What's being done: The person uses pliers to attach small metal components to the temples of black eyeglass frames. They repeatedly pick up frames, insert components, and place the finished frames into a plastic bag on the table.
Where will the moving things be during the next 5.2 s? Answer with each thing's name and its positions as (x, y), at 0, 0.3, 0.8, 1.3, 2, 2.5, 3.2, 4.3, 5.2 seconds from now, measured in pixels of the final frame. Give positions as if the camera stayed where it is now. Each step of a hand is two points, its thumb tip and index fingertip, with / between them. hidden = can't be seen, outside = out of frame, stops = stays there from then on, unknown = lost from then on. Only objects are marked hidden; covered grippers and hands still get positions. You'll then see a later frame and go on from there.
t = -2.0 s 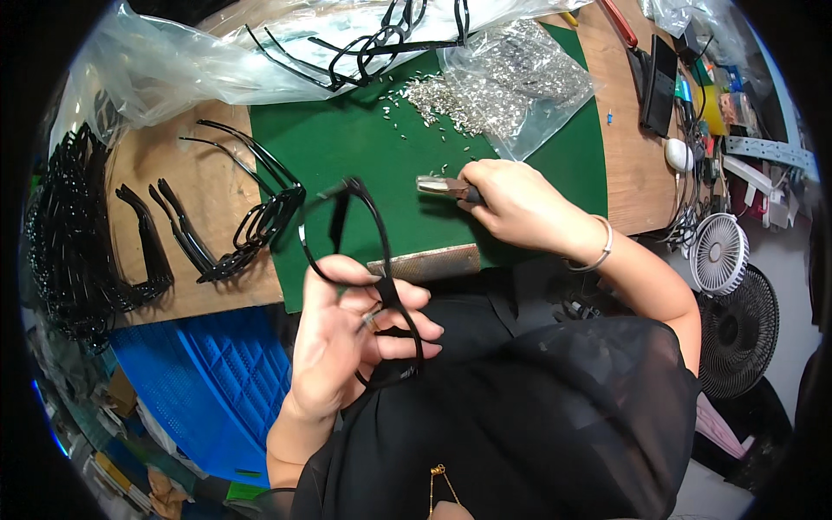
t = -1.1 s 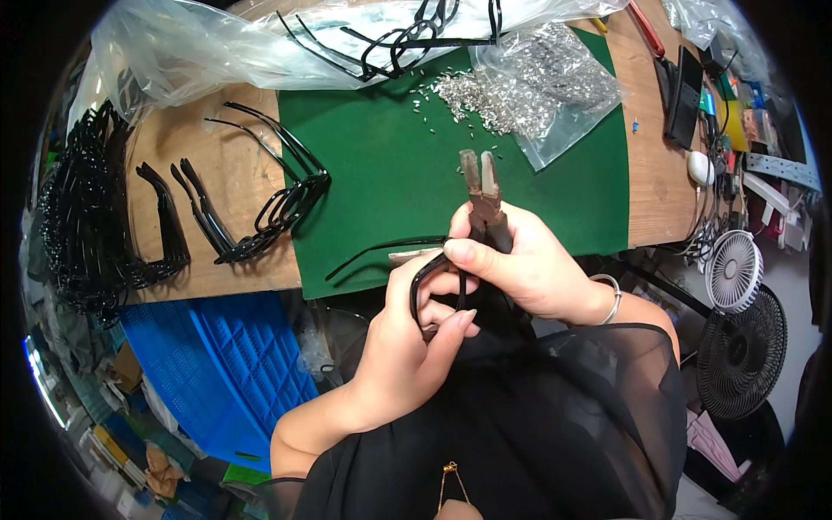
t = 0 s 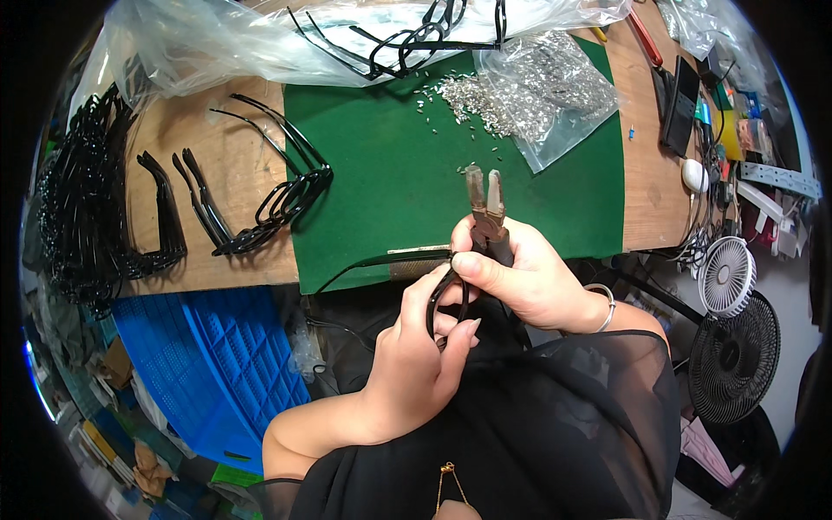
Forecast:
metal pliers with dark handles: (489, 224) (492, 224) (470, 303) (473, 311) (459, 195) (371, 137) (506, 232) (478, 182) (522, 239)
black eyeglass frame: (445, 299) (440, 300) (419, 328) (417, 335) (364, 273) (302, 228) (284, 210) stops
black eyeglass frame: (462, 39) (462, 39) (462, 39) (462, 39) (462, 39) (462, 39) outside (414, 203) (453, 178)
left hand: (467, 327)/(445, 267) (467, 332)/(450, 267) (442, 364)/(440, 312) (433, 356)/(432, 311) (379, 296)/(376, 232) (346, 263)/(339, 222) (499, 27)/(470, 29) (467, 314)/(389, 206) (494, 295)/(416, 178)
right hand: (457, 258)/(456, 259) (458, 265)/(460, 257) (470, 318)/(474, 296) (478, 315)/(481, 293) (433, 230)/(451, 222) (347, 173)/(372, 182) (486, 255)/(491, 236) (490, 193)/(498, 182) (495, 284)/(479, 270)

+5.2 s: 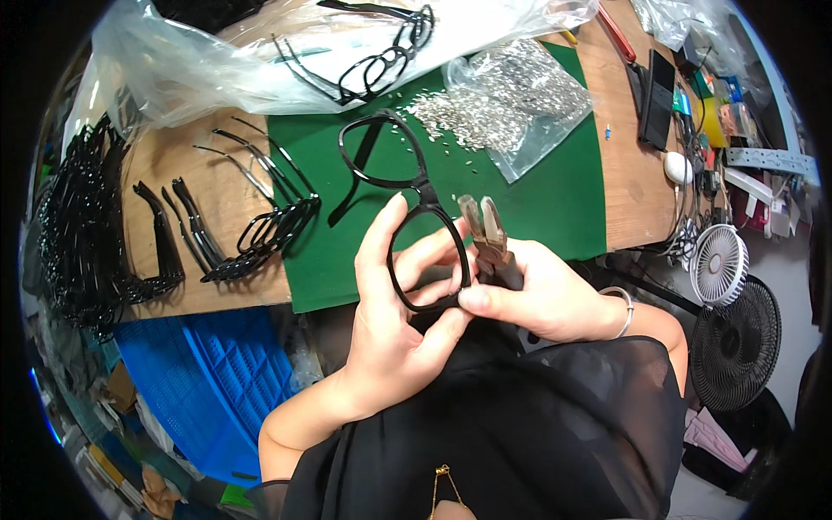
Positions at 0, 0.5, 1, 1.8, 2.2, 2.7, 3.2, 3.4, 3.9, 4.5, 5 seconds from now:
metal pliers with dark handles: (491, 250) (463, 311) (454, 265) (447, 218) (476, 253) (466, 235) (473, 247) (469, 244) (475, 314) (453, 315) (493, 211)
black eyeglass frame: (419, 198) (405, 214) (410, 203) (391, 304) (424, 299) (421, 308) (425, 314) (429, 309) (403, 332) (402, 335) (356, 324)
left hand: (471, 304)/(388, 199) (445, 323)/(368, 211) (446, 304)/(386, 197) (401, 321)/(408, 316) (451, 317)/(421, 269) (451, 330)/(429, 280) (456, 344)/(436, 286) (449, 341)/(433, 289) (431, 371)/(429, 321) (423, 356)/(423, 324) (396, 362)/(387, 309)
right hand: (466, 294)/(453, 281) (464, 336)/(485, 314) (472, 288)/(467, 234) (462, 230)/(468, 216) (435, 276)/(447, 269) (433, 279)/(439, 272) (441, 283)/(441, 277) (438, 285)/(440, 280) (469, 334)/(470, 313) (451, 316)/(469, 303) (472, 233)/(469, 203)

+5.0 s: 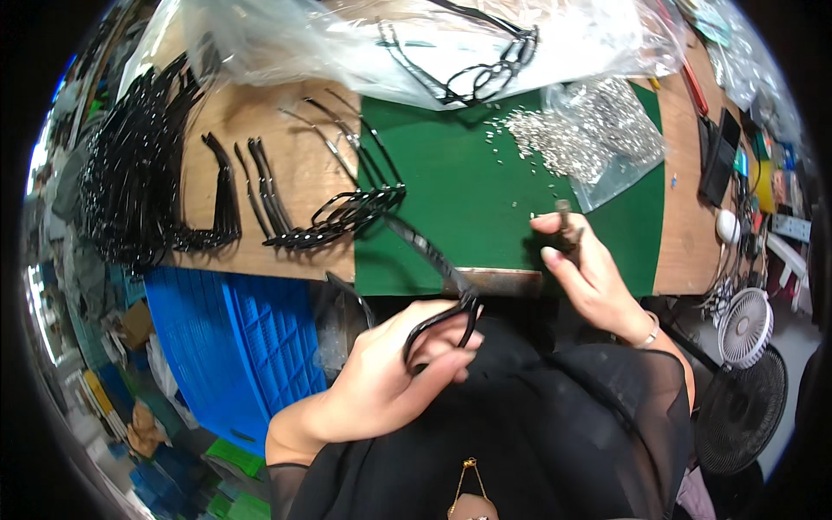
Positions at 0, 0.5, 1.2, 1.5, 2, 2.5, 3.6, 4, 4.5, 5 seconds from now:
metal pliers with dark handles: (568, 237) (547, 222) (544, 232) (539, 242) (541, 265) (552, 233) (546, 242) (551, 253) (524, 319) (504, 311)
black eyeglass frame: (435, 318) (369, 206) hidden hidden hidden hidden hidden hidden hidden hidden
stack of black eyeglass frames: (315, 218) (331, 211) (191, 215) hidden hidden hidden hidden hidden hidden hidden
black eyeglass frame: (474, 81) (474, 81) (474, 81) (474, 81) (512, 11) (404, 125) (464, 201) (463, 202) (477, 214) (490, 216)
left hand: (459, 361)/(463, 310) (374, 224)/(351, 184) (197, 226)/(200, 208) (353, 161)/(358, 123) outside (408, 239)/(383, 113) (507, 293)/(446, 210) (509, 291)/(440, 211) (497, 329)/(440, 211) (492, 320)/(448, 211)
right hand: (545, 253)/(548, 224) (525, 239)/(526, 232) (525, 252)/(528, 242) (521, 263)/(528, 256) (535, 282)/(543, 266) (557, 255)/(560, 225) (510, 281)/(509, 273) (513, 286)/(511, 279) (521, 343)/(524, 325) (516, 338)/(538, 319)

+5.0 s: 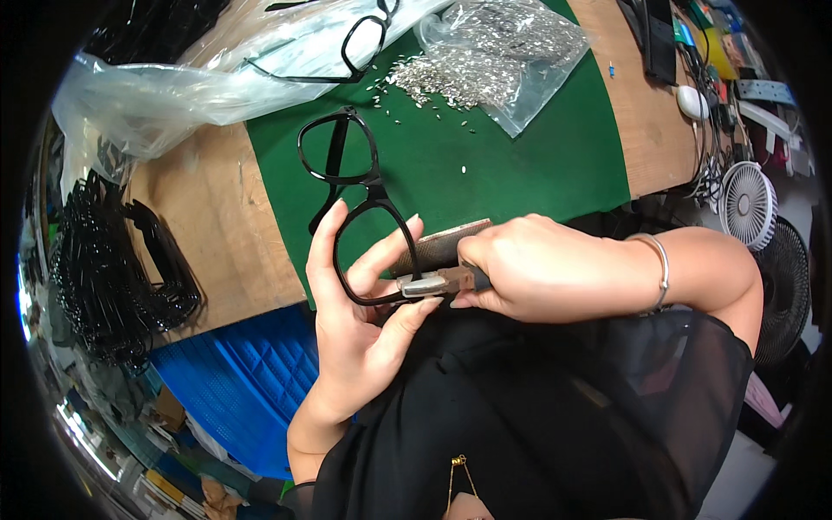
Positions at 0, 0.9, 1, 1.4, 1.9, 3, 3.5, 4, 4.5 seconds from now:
metal pliers with dark handles: (451, 281) (454, 155) (454, 152) (465, 206) (475, 208) (471, 229) (451, 223) (481, 183) (460, 128)
black eyeglass frame: (373, 192) (408, 255) (394, 268) (411, 274) (404, 297) (312, 246) (273, 233) stops
black eyeglass frame: (369, 31) (369, 31) (369, 31) (369, 31) (369, 31) (369, 31) (369, 31) (314, 165) (357, 230)
left hand: (431, 299)/(334, 205) (436, 322)/(395, 249) (421, 292)/(421, 283) (450, 294)/(411, 244) (445, 330)/(417, 268) (356, 269)/(345, 231) (346, 55)/(322, 41) (275, 277)/(274, 242) (432, 329)/(308, 246)
right hand: (472, 307)/(495, 276) (471, 169)/(481, 158) (470, 171)/(479, 159) (426, 241)/(434, 233) (438, 261)/(442, 239) (469, 256)/(477, 225) (464, 239)/(464, 213) (503, 187)/(489, 138) (475, 145)/(480, 133)

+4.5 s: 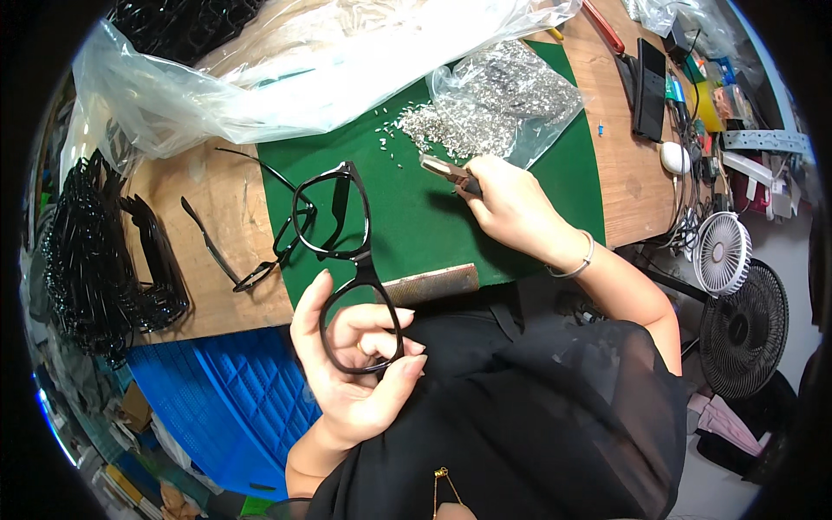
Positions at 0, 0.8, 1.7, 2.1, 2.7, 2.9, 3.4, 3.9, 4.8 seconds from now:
metal pliers with dark handles: (458, 177) (450, 182) (481, 272) (467, 263) (467, 320) (462, 317) (476, 233) (472, 175) (476, 247)
black eyeglass frame: (360, 264) (384, 222) (392, 218) (391, 218) (387, 232) (393, 231) (396, 223) (398, 289) (426, 303)
left hand: (420, 359)/(315, 273) (453, 313)/(357, 232) (458, 313)/(368, 233) (457, 318)/(360, 232) (442, 334)/(358, 238) (443, 332)/(365, 236) (449, 321)/(381, 225) (426, 368)/(387, 278) (453, 329)/(430, 276)
right hand: (469, 195)/(475, 184) (455, 201)/(465, 193) (451, 308)/(447, 291) (439, 304)/(443, 306) (472, 351)/(479, 329) (471, 339)/(489, 319) (485, 254)/(487, 201) (481, 198)/(488, 188) (442, 269)/(449, 265)

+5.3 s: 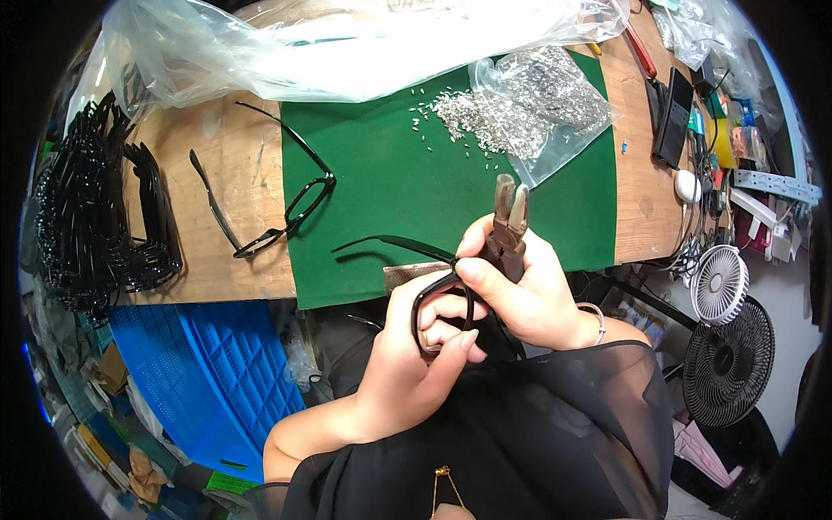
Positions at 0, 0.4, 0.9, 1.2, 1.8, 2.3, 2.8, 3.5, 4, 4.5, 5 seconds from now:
metal pliers with dark handles: (507, 234) (513, 264) (466, 326) (464, 310) (481, 206) (488, 207) (493, 265) (489, 262) (487, 239) (510, 187) (479, 192)
black eyeglass frame: (442, 302) (415, 315) (419, 350) (418, 336) (282, 209) (287, 220) stops
bunch of black eyeglass frames: hidden hidden hidden hidden outside outside outside outside (372, 32) stops
black eyeglass frame: hidden hidden hidden hidden hidden hidden hidden hidden hidden (410, 244) (421, 215)
left hand: (466, 335)/(447, 272) (444, 356)/(436, 293) (434, 376)/(440, 343) (433, 358)/(439, 323) (314, 207)/(294, 178) (257, 18)/(239, 5) outside outside unknown
right hand: (462, 265)/(462, 254) (476, 297)/(474, 269) (470, 331)/(473, 307) (467, 310)/(474, 288) (467, 235)/(479, 219) (472, 228)/(481, 216) (479, 252)/(480, 241) (483, 239)/(482, 239) (500, 250)/(496, 233) (520, 213)/(521, 183) (496, 205)/(504, 194)

